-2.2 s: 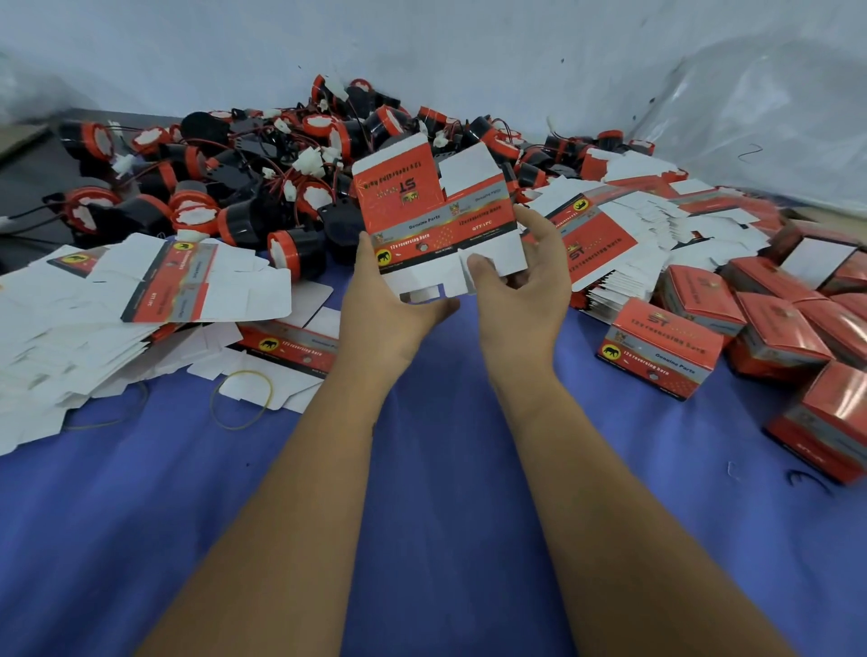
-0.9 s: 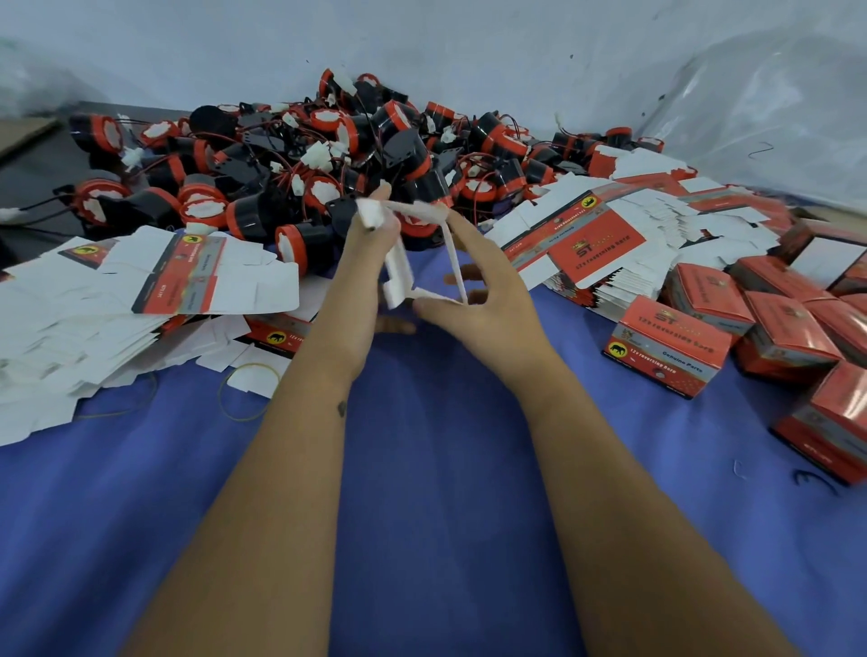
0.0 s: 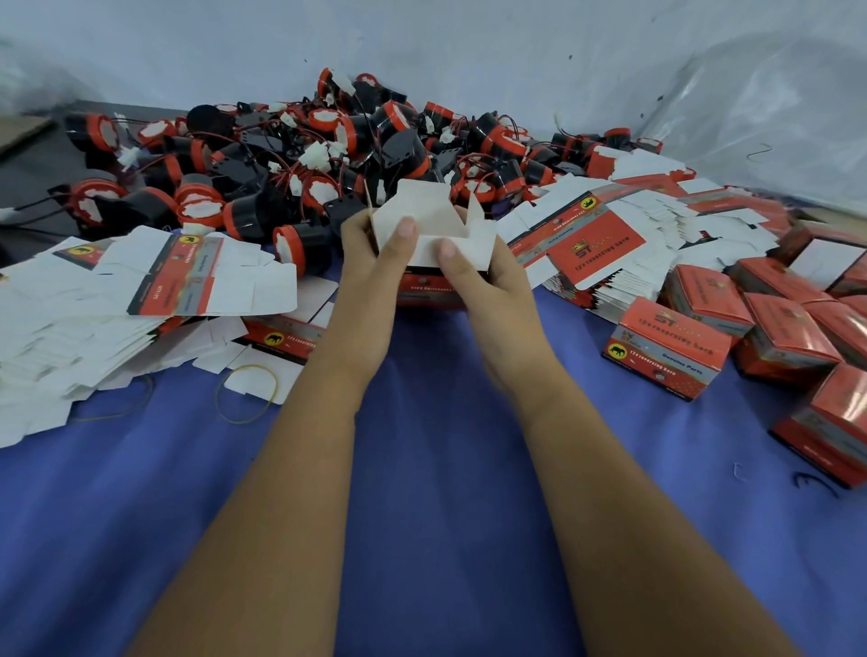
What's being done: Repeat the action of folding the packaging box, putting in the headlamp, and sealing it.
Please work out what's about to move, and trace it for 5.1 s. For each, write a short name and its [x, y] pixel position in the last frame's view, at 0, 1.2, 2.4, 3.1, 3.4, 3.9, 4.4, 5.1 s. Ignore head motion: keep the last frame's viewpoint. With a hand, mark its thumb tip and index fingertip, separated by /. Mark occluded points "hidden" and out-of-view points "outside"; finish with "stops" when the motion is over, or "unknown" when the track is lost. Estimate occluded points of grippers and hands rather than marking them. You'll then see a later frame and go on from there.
red and white packaging box: [432, 252] [439, 268] [456, 258] [319, 224] [407, 239] [405, 254] [415, 259] [441, 292]
black and red headlamp: hidden hidden hidden [422, 202] [523, 186] [425, 255] [410, 282] [425, 293]
left hand: [415, 222]/[401, 215] [401, 249]/[414, 201] [471, 253]/[415, 222] [337, 219]/[304, 229] [434, 242]/[380, 240] [420, 297]/[403, 265] [434, 307]/[402, 252] [437, 285]/[419, 248]
right hand: [436, 250]/[440, 221] [460, 251]/[448, 214] [496, 265]/[491, 245] [400, 205]/[434, 178] [511, 186]/[527, 181] [405, 282]/[429, 214] [410, 275]/[415, 295] [485, 218]/[478, 218]

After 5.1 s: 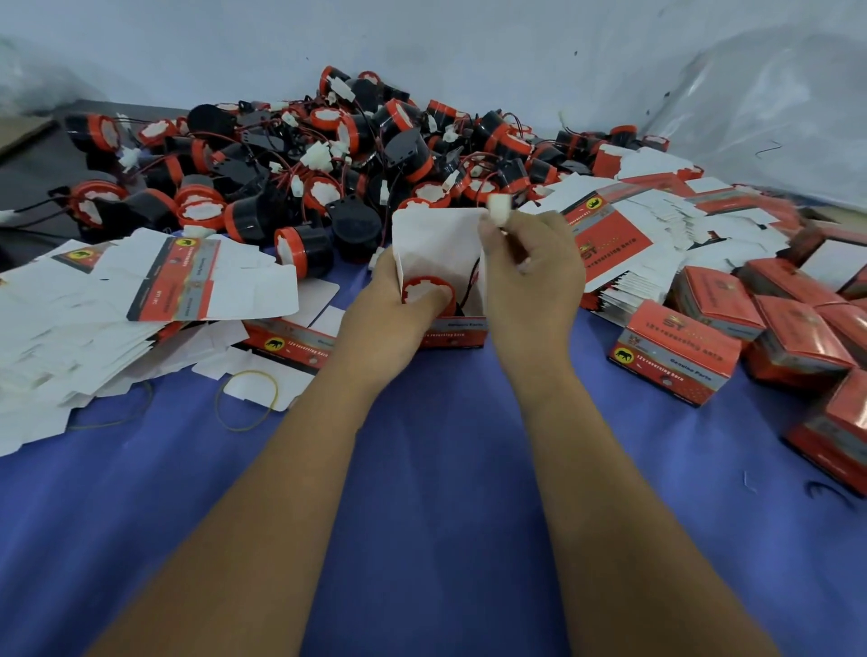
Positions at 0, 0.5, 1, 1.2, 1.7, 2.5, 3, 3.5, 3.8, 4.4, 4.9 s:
red and white packaging box: [444, 295] [435, 293] [432, 291] [431, 288] [426, 299] [432, 296] [432, 301] [431, 294] [438, 293] [587, 346] [660, 339]
red and white packaging box: [675, 352] [675, 352] [675, 352] [675, 352] [675, 352] [675, 352] [675, 352] [675, 352] [675, 352] [675, 352] [807, 356]
left hand: [441, 289]/[422, 251] [423, 290]/[420, 242] [418, 282]/[418, 242] [433, 253]/[421, 241] [408, 266]/[438, 257] [417, 295]/[412, 258] [411, 283]/[423, 258] [411, 309]/[421, 280] [421, 291]/[429, 284] [504, 346]/[507, 306] [475, 342]/[496, 332]
right hand: [489, 221]/[483, 221] [463, 245]/[450, 241] [445, 293]/[449, 301] [450, 290]/[452, 307] [435, 284]/[441, 254] [435, 306]/[439, 268] [450, 283]/[447, 261] [462, 307]/[449, 290] [444, 311]/[448, 302] [564, 360]/[617, 334] [655, 354]/[697, 328]

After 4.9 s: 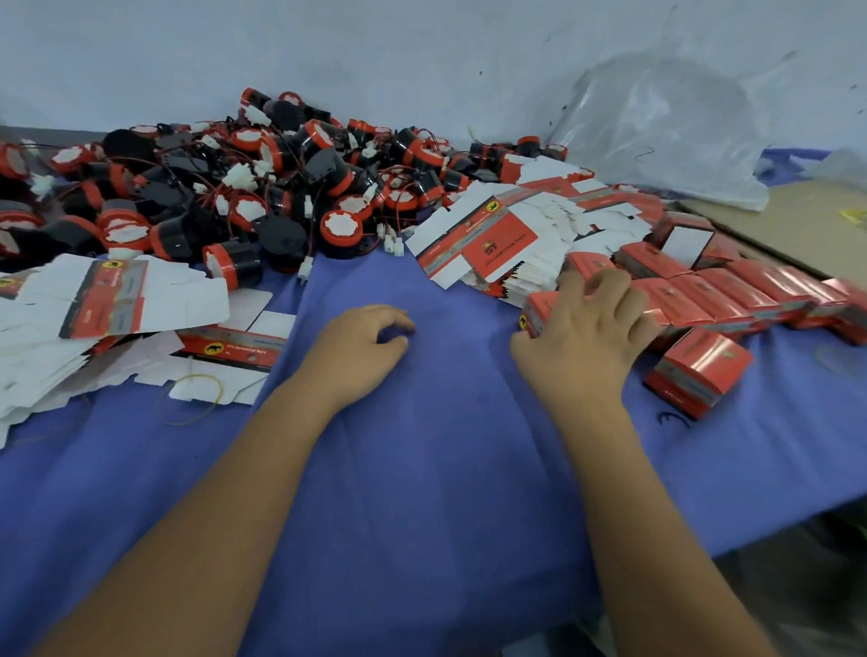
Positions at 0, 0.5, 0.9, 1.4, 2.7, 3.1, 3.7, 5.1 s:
red and white packaging box: [542, 316] [560, 332] stops
red and white packaging box: [233, 348] [215, 346] [214, 342] [314, 274] [283, 262] [307, 262] [308, 276] [307, 286]
red and white packaging box: [648, 318] [619, 319] stops
stack of flat box blanks: [84, 329] outside outside outside stops
left hand: [398, 334]/[416, 323] [223, 269]/[249, 258] [158, 309]/[186, 298] [292, 270]/[303, 240] [283, 246]/[320, 250] [334, 274]/[316, 211] [317, 266]/[315, 244] [306, 271]/[304, 238]
right hand: [541, 328]/[570, 304] [206, 381]/[239, 328] [272, 314]/[270, 290] [378, 264]/[399, 243] [297, 289]/[346, 197] [349, 240]/[353, 238] [351, 275]/[339, 241] [352, 265]/[342, 247]

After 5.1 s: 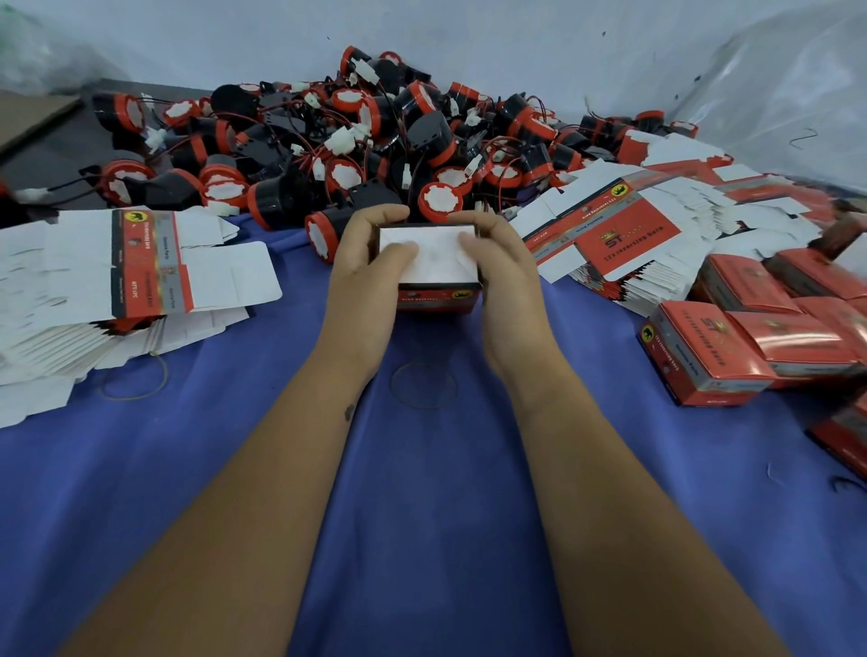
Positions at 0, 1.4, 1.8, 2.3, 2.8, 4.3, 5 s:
red and white packaging box: [431, 268] [304, 202] [351, 198] [435, 256] [434, 251] [427, 275] [426, 273]
black and red headlamp: [329, 233] [359, 251] [487, 245] [510, 220] [435, 267] [405, 275] [405, 275]
left hand: [406, 248]/[411, 209] [282, 200]/[291, 225] [337, 196]/[371, 201] [464, 294]/[405, 252] [458, 300]/[421, 251] [423, 266]/[410, 237] [424, 262]/[410, 233]
right hand: [458, 245]/[449, 223] [360, 279]/[360, 226] [473, 251]/[500, 224] [511, 213]/[529, 192] [452, 254]/[451, 234] [482, 243]/[468, 225] [452, 245]/[440, 228]

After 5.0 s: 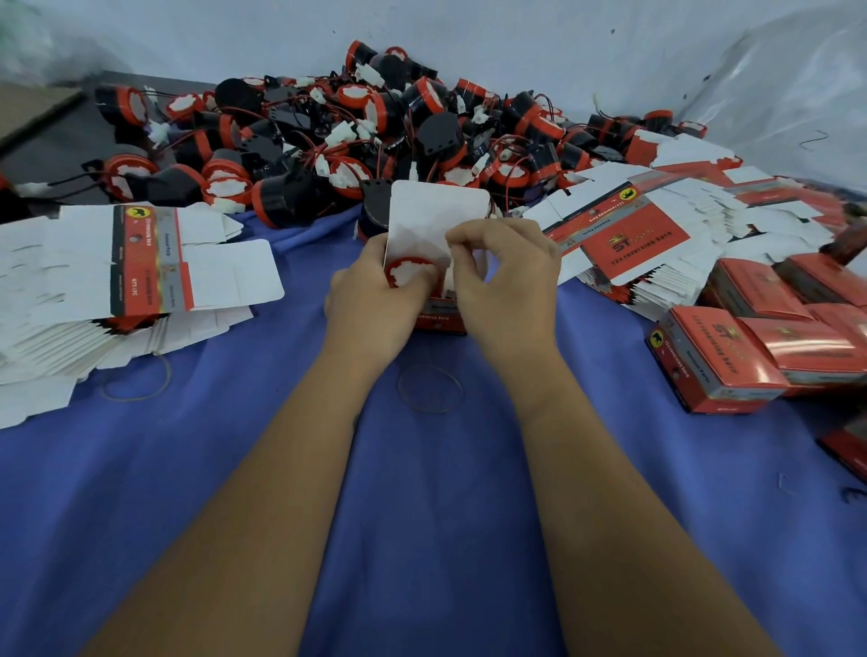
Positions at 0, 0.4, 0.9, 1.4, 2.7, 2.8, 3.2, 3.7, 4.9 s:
red and white packaging box: [433, 274] [424, 272] [422, 274] [416, 294] [424, 292] [423, 293] [425, 288] [432, 286] [440, 282]
left hand: [432, 264]/[417, 233] [413, 257]/[397, 241] [386, 244]/[405, 224] [360, 264]/[401, 251] [411, 276]/[422, 241] [408, 275]/[417, 240] [393, 272]/[398, 226] [397, 264]/[403, 230] [425, 284]/[439, 264]
right hand: [461, 246]/[448, 229] [466, 265]/[458, 263] [449, 267]/[440, 240] [470, 272]/[433, 259] [438, 266]/[433, 246] [440, 266]/[435, 246] [443, 262]/[437, 242] [451, 269]/[443, 241] [472, 268]/[449, 253]

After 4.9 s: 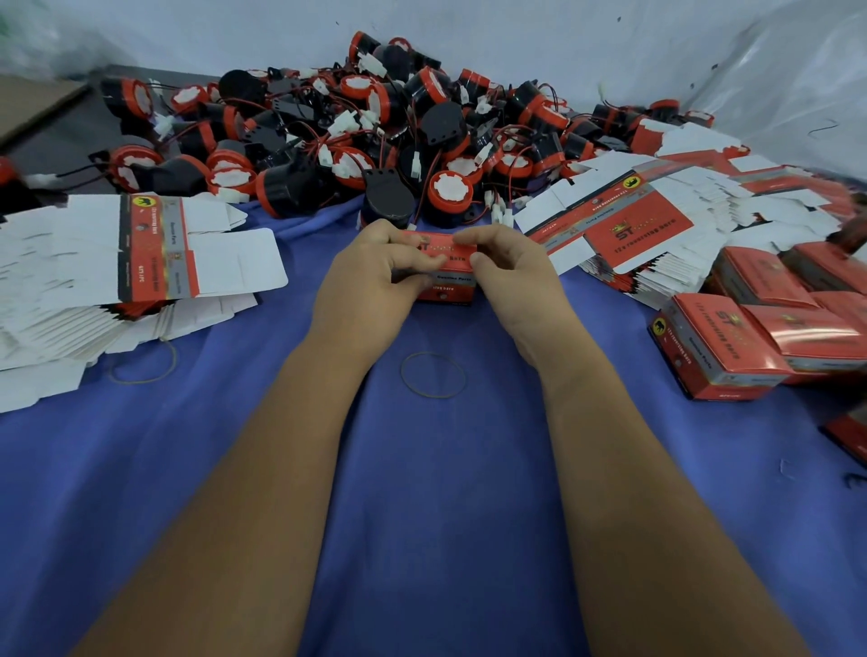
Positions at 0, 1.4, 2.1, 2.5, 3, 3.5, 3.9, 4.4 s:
red and white packaging box: [442, 268] [629, 336] stops
red and white packaging box: [607, 215] [602, 214] [360, 157] [415, 198] [415, 179] [426, 249] [420, 250] [415, 252]
left hand: [428, 272]/[441, 253] [396, 255]/[422, 256] [341, 212]/[317, 184] [368, 207]/[349, 154] [428, 194]/[392, 140] [420, 219]/[414, 201] [410, 225]/[393, 200] [337, 190]/[390, 189]
right hand: [474, 256]/[451, 241] [529, 240]/[543, 237] [438, 250]/[428, 268] [472, 214]/[478, 167] [432, 227]/[451, 178] [444, 234]/[436, 220] [439, 241]/[431, 213] [444, 240]/[433, 208]

